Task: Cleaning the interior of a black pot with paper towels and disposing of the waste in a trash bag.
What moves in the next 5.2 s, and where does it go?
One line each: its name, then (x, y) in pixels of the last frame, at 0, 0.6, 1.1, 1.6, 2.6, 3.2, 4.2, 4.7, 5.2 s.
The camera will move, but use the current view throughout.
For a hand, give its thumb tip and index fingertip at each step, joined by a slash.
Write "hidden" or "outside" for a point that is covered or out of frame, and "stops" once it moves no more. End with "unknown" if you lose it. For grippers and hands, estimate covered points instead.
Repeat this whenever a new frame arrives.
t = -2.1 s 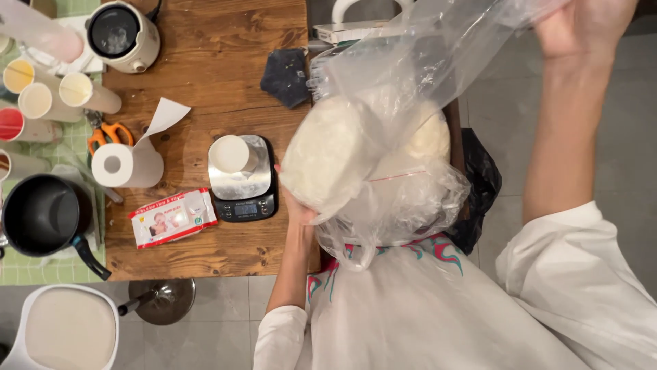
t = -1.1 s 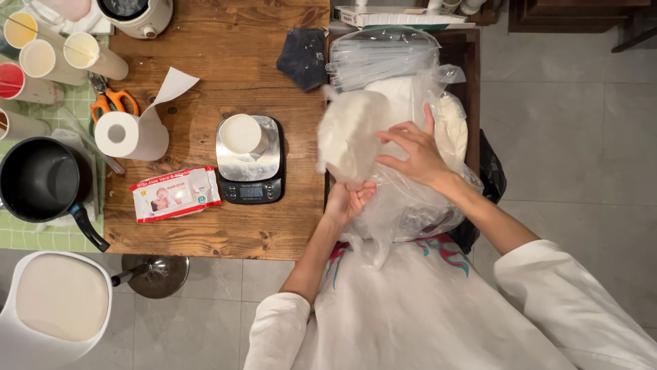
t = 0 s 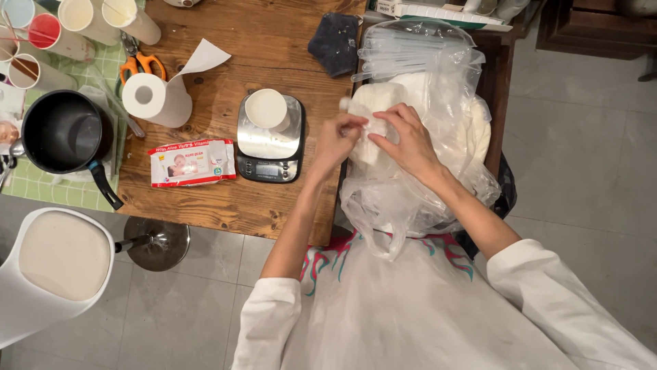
white wax block in thin plastic bag: (376, 123) (384, 116) (379, 117) (369, 119) (389, 138) (375, 112) (380, 127) stops
left hand: (355, 129)/(366, 120) (373, 128)/(370, 118) (368, 123)/(363, 120) (363, 141)/(366, 144) (382, 119)/(383, 116) (334, 51)/(332, 54) (337, 118)/(341, 122) (362, 166)/(355, 152) (360, 160)/(351, 151)
right hand: (373, 136)/(375, 117) (385, 122)/(387, 118) (371, 124)/(374, 116) (388, 131)/(387, 129) (398, 148)/(410, 138) (416, 106)/(433, 92) (375, 188)/(386, 170) (355, 192)/(373, 176) (362, 191)/(378, 175)

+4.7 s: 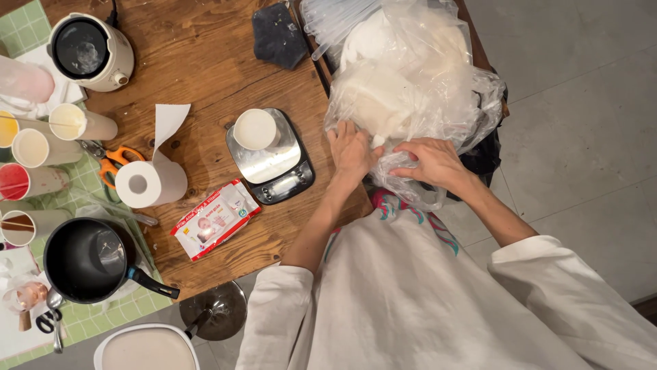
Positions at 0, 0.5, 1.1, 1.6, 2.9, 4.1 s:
white wax block in thin plastic bag: (378, 106) (377, 106) (385, 108) (377, 111) (375, 93) (370, 144)
left hand: (381, 150)/(368, 141) (379, 146)/(364, 142) (265, 132)/(248, 133) (311, 119)/(313, 107) (317, 103)/(303, 51) (368, 133)/(369, 110)
right hand: (393, 176)/(399, 153) (399, 171)/(402, 150) (415, 120)/(422, 118) (414, 139)/(410, 133) (380, 117)/(398, 68) (380, 129)/(378, 132)

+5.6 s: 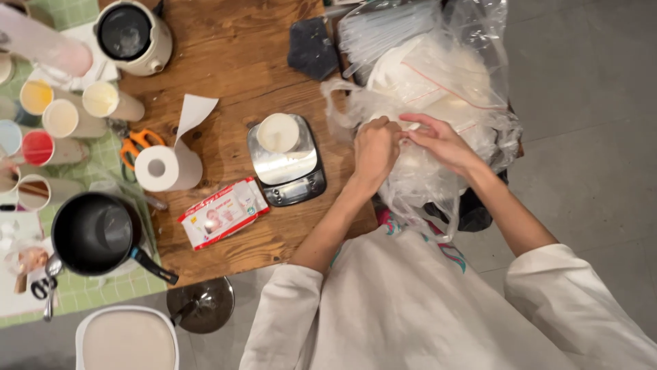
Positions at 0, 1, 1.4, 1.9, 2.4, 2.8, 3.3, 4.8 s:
white wax block in thin plastic bag: (402, 144) (407, 133) (407, 134) (403, 129) (405, 134) (404, 136) (392, 141) (394, 141)
left hand: (399, 134)/(398, 133) (393, 140)/(394, 124) (375, 129)/(367, 127) (350, 151)/(346, 147) (344, 137)/(345, 133) (296, 121)/(295, 119) (363, 146)/(359, 138) (338, 142)/(329, 139)
right hand: (408, 139)/(399, 124) (432, 124)/(433, 122) (465, 124)/(463, 128) (442, 147)/(457, 145) (447, 173)/(449, 155) (500, 117)/(494, 117) (388, 147)/(389, 117) (396, 146)/(397, 133)

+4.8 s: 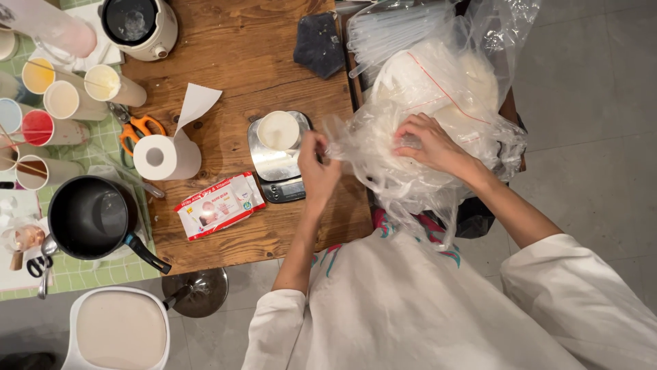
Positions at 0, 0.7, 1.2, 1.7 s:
left hand: (338, 148)/(328, 144) (365, 153)/(360, 144) (370, 99)/(368, 95) (358, 97)/(358, 95)
right hand: (397, 154)/(399, 141) (406, 121)/(407, 117) (405, 131)/(407, 123) (408, 116)/(413, 115)

